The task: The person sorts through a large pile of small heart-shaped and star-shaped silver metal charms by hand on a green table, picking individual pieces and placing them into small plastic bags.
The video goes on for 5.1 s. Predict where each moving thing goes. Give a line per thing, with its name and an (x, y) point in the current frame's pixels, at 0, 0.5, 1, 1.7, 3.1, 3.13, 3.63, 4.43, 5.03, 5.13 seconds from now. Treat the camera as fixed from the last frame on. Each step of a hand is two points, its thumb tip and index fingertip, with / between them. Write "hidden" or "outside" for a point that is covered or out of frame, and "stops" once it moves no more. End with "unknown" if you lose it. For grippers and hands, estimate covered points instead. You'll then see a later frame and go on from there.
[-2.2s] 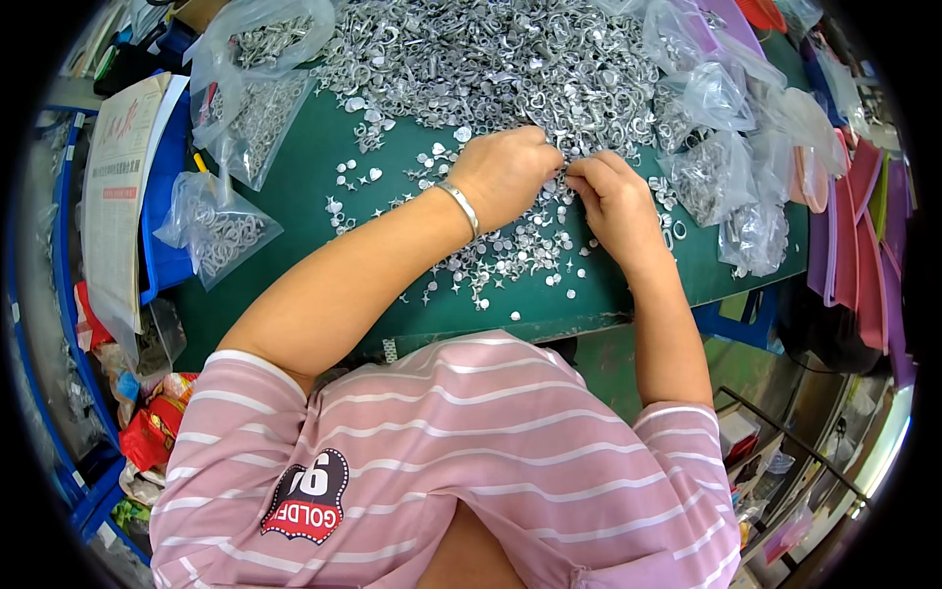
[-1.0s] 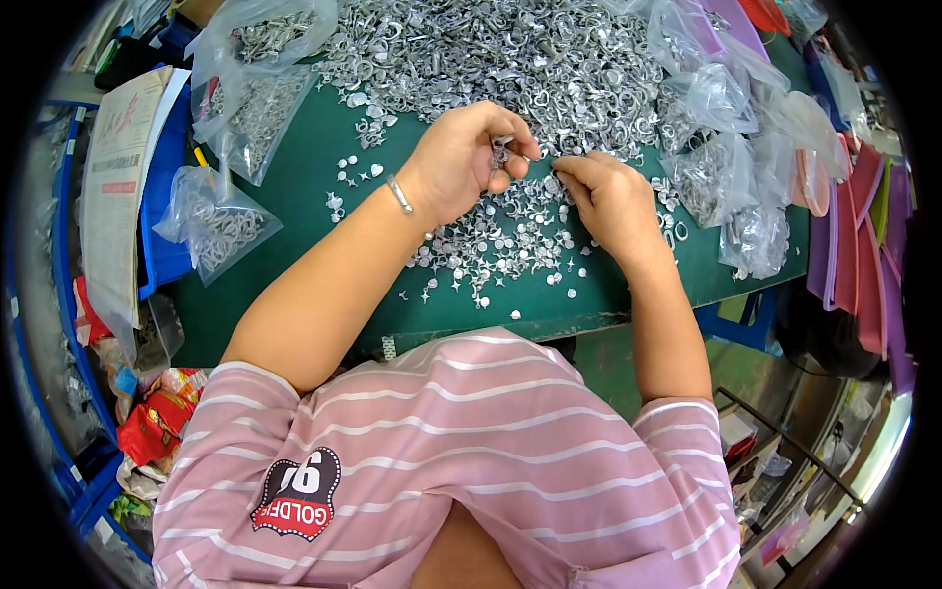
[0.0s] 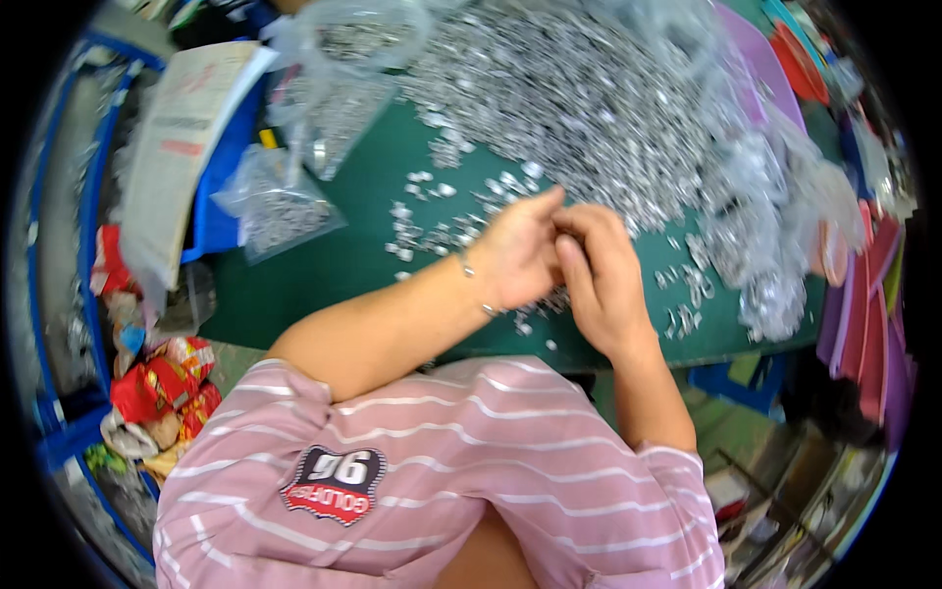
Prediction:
left hand: (553, 186)/(597, 217) (277, 44)/(292, 39) (295, 73)/(299, 40) (383, 149)/(390, 125) (363, 162)/(366, 152) (363, 162)/(367, 152) (364, 164)/(369, 156) (360, 162)/(367, 152) (398, 169)/(407, 157) (409, 181)/(418, 170)
right hand: (570, 239)/(565, 217) (627, 251)/(615, 244) (584, 241)/(584, 234) (531, 172)/(526, 169) (459, 112)/(461, 116) (453, 119)/(457, 118) (516, 78)/(501, 72) (492, 73)/(477, 48) (555, 222)/(558, 207) (558, 214)/(560, 204)

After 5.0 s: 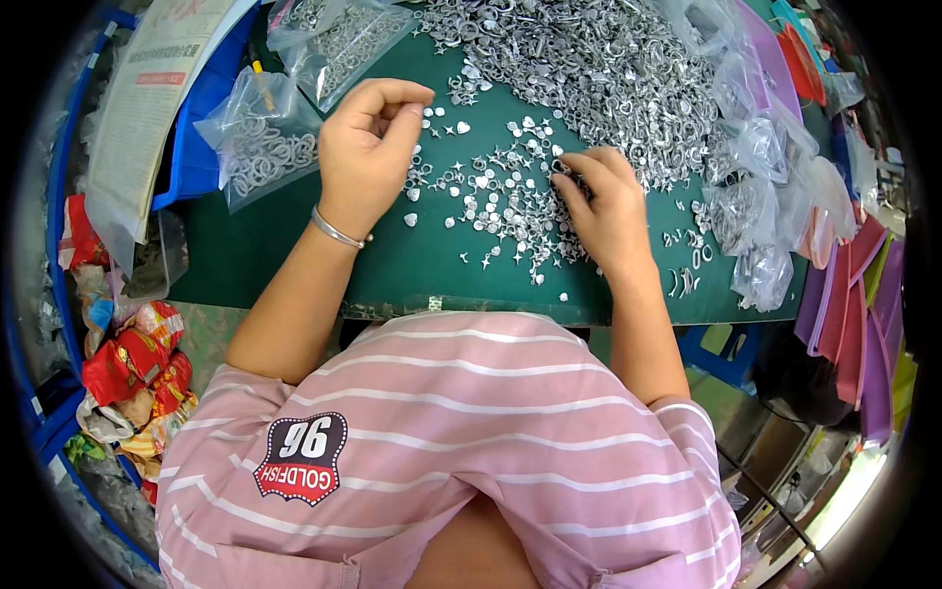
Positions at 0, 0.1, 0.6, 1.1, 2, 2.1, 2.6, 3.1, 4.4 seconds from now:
left hand: (413, 105)/(423, 93) (425, 119)/(435, 108) (433, 166)/(445, 161) (480, 208)/(502, 193) (546, 153)/(546, 146) (531, 78)/(521, 64) (653, 213)/(665, 195) (620, 526)/(643, 527) (486, 220)/(493, 213)
right hand: (569, 175)/(573, 160) (571, 167)/(575, 157) (779, 163)/(781, 160) (652, 202)/(650, 185) (582, 210)/(583, 191) (597, 218)/(597, 200) (645, 249)/(646, 238) (625, 212)/(625, 201) (572, 201)/(573, 193)

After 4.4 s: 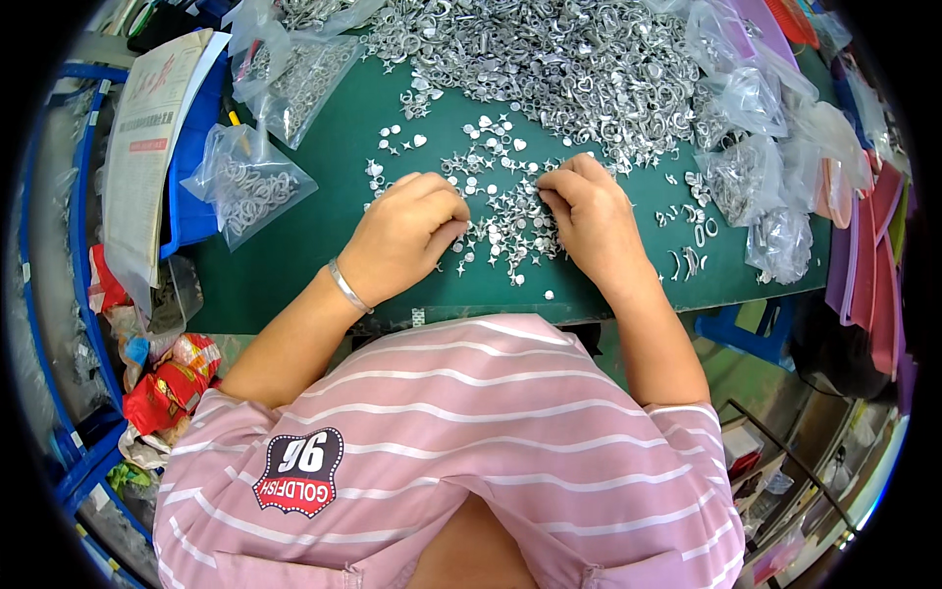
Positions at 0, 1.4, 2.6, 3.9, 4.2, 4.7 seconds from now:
left hand: (458, 226)/(462, 219) (482, 233)/(490, 211) (483, 232)/(489, 210) (480, 232)/(488, 208) (469, 231)/(477, 206) (462, 217)/(467, 202)
right hand: (548, 193)/(547, 184) (549, 228)/(555, 216) (554, 205)/(555, 195) (559, 126)/(560, 120) (638, 146)/(624, 143) (833, 173)/(831, 174)

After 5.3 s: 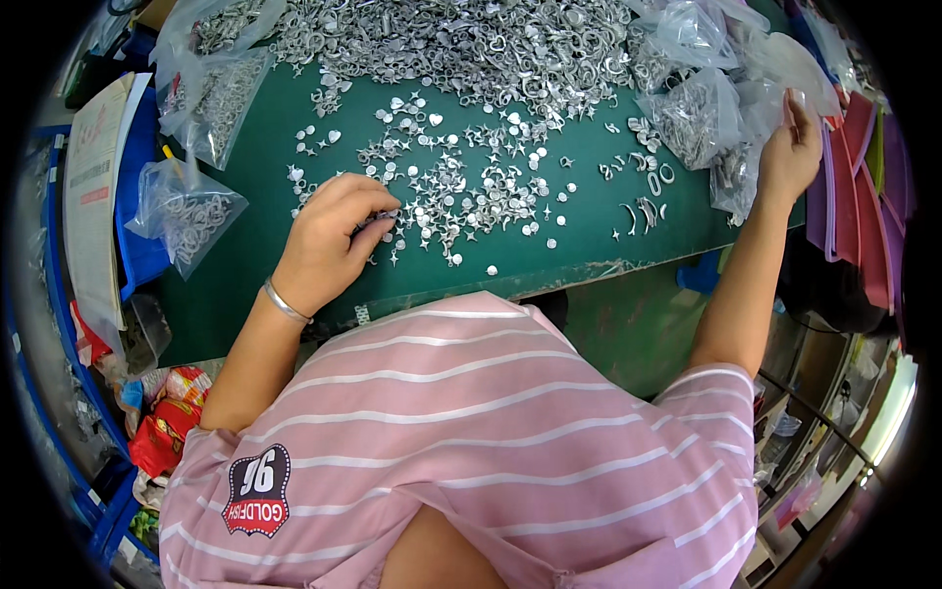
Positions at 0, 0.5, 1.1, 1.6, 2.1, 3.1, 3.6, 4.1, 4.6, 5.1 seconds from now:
left hand: (383, 222)/(390, 206) (392, 193)/(397, 181) (396, 199)/(402, 188) (405, 203)/(404, 195) (410, 204)/(410, 195) (404, 205)/(404, 199) (402, 206)/(402, 200) (407, 210)/(406, 202) stops
right hand: (779, 124)/(778, 96) (573, 173)/(575, 163) (576, 149)/(579, 142) outside outside outside outside outside outside outside

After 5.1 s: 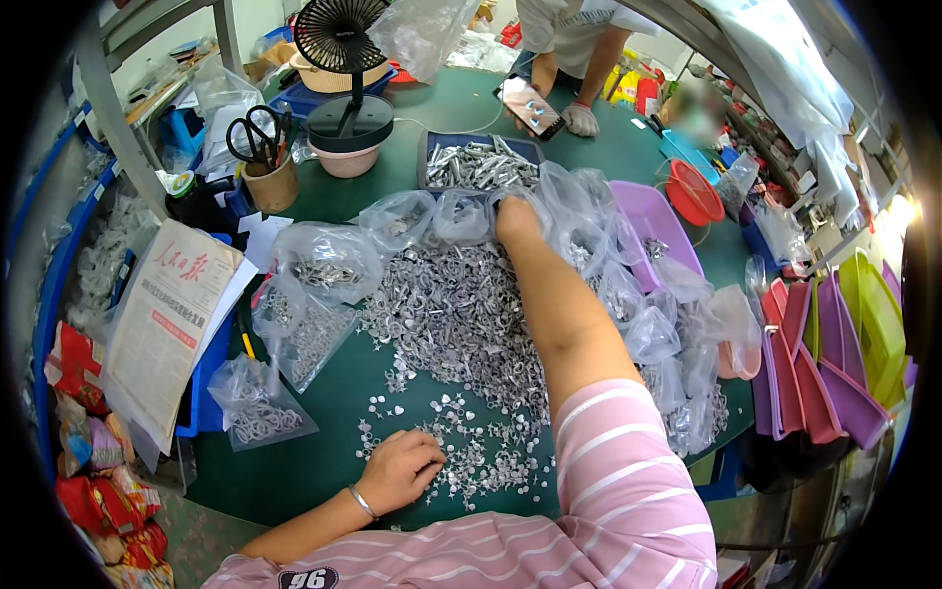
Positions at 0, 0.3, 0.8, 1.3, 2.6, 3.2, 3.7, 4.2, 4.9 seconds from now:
small clear plastic bag of round charms: (520, 203) (520, 203) (520, 203) (520, 203) (513, 217) (489, 330) (453, 405) (461, 401) (466, 386)
pair of round silver charms: hidden hidden hidden hidden (436, 390) (431, 401) (410, 441) hidden hidden
left hand: (439, 466)/(440, 461) (440, 466)/(441, 462) (440, 466)/(442, 462) (440, 463)/(440, 460) (382, 354)/(444, 358) (401, 370)/(441, 373) (401, 415)/(427, 412) (404, 414)/(428, 416) (408, 404)/(417, 389)
right hand: (504, 212)/(502, 213) (506, 212)/(506, 212) (502, 217)/(501, 217) (513, 237)/(509, 226) (521, 250)/(519, 237) (527, 380)/(516, 360) (489, 456)/(481, 438) (473, 446)/(461, 419) (507, 386)/(497, 379)

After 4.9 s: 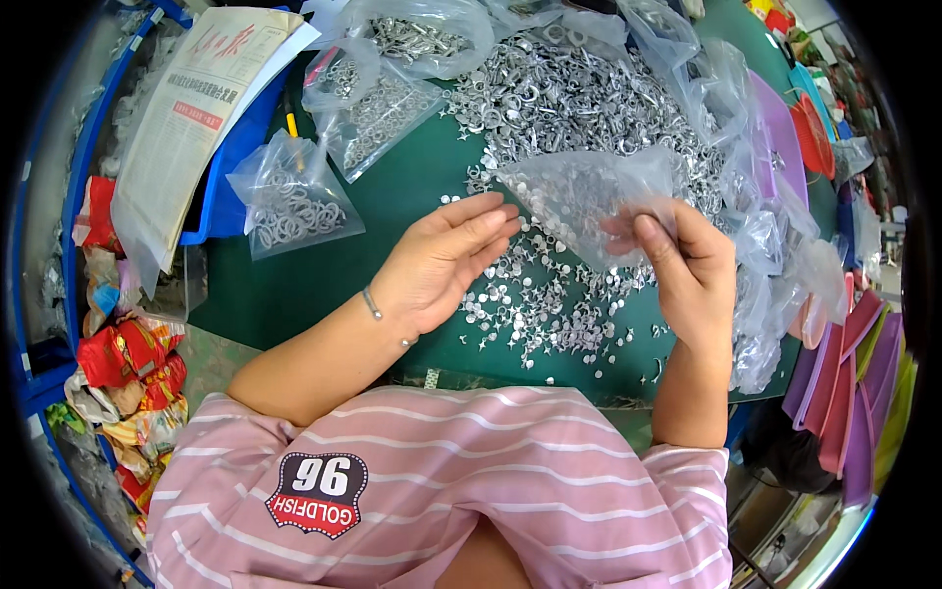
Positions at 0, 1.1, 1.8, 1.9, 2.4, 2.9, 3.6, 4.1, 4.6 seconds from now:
small clear plastic bag of round charms: (589, 203) (572, 233) (562, 239) (559, 236) (581, 229) (559, 189) (760, 106) (724, 82) (712, 80)
left hand: (494, 213)/(502, 200) (516, 223)/(532, 216) (481, 228)/(494, 216) (473, 226)/(488, 212) (458, 195)/(478, 175) (599, 259)/(611, 249) (505, 167)/(512, 139) (487, 215)/(489, 179) (488, 217)/(488, 181)
right hand: (635, 222)/(622, 210) (585, 248)/(575, 219) (556, 253)/(566, 244) (557, 252)/(564, 243) (656, 264)/(647, 247) (615, 289)/(605, 273) (823, 123)/(819, 120) (733, 73)/(736, 78) (725, 95)/(720, 89)

